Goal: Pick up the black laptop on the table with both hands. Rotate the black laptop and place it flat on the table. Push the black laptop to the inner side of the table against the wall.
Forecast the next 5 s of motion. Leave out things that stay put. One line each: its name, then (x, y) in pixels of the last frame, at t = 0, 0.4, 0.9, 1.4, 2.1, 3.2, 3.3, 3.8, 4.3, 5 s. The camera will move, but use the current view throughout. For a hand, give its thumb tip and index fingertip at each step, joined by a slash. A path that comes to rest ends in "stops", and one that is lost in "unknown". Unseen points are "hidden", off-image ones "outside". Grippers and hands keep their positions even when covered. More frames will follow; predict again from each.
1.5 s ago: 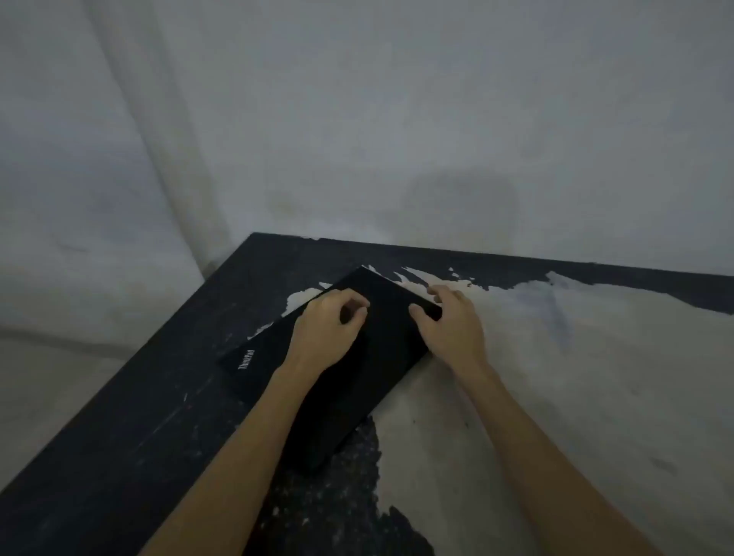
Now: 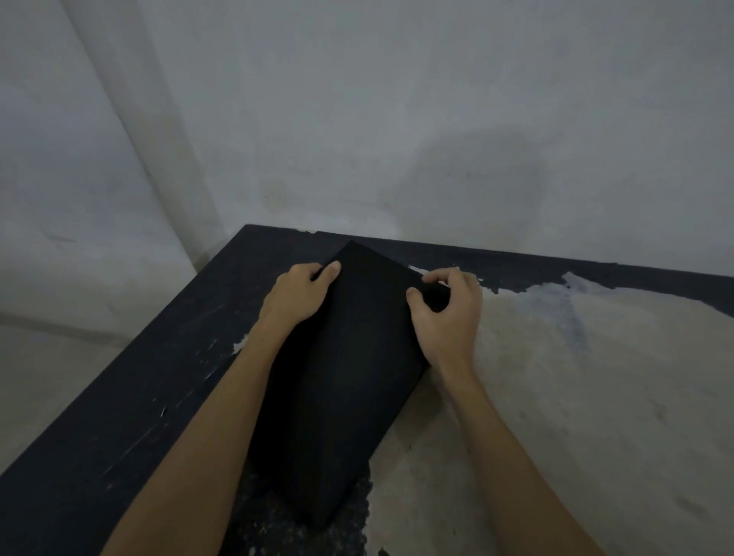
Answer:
black laptop: (341, 367) (386, 330) (467, 352) (476, 375) (477, 314) (524, 291) (529, 303) (568, 320) (541, 300) (523, 302)
left hand: (338, 258)/(323, 294) (331, 230)/(347, 253) (399, 207)/(396, 215) (509, 213)/(445, 244) (413, 158)/(378, 209) (414, 252)/(392, 201) (419, 262)/(399, 212) (468, 269)/(460, 234) (462, 260)/(454, 238) (454, 262)/(438, 257)
right hand: (410, 293)/(422, 282) (453, 254)/(499, 225) (515, 249)/(529, 211) (510, 258)/(518, 213) (524, 246)/(540, 286) (617, 278)/(670, 230) (626, 288)/(676, 238) (652, 298)/(680, 265) (606, 282)/(627, 263) (579, 285)/(593, 278)

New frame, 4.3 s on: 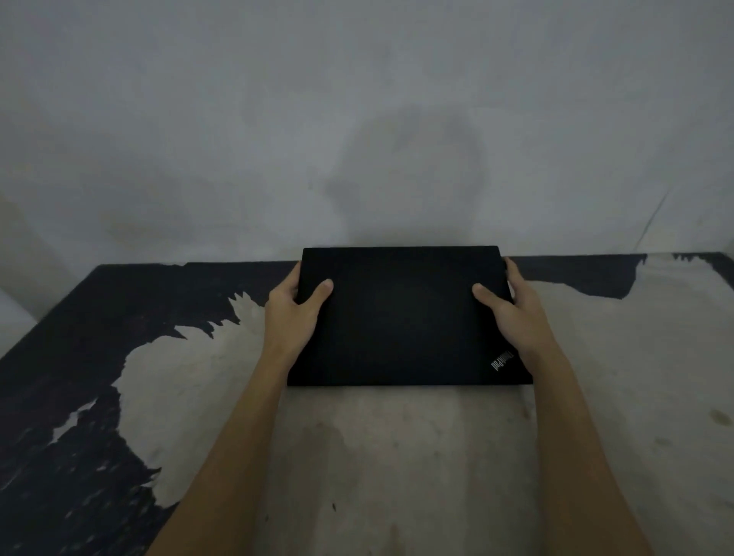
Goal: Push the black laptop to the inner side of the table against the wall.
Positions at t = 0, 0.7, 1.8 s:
black laptop: (406, 313) (397, 315) (391, 321)
left hand: (328, 278)/(319, 255) (324, 281)/(314, 274) (325, 350)/(325, 333)
right hand: (470, 282)/(493, 256) (450, 286)/(470, 273) (467, 336)/(475, 324)

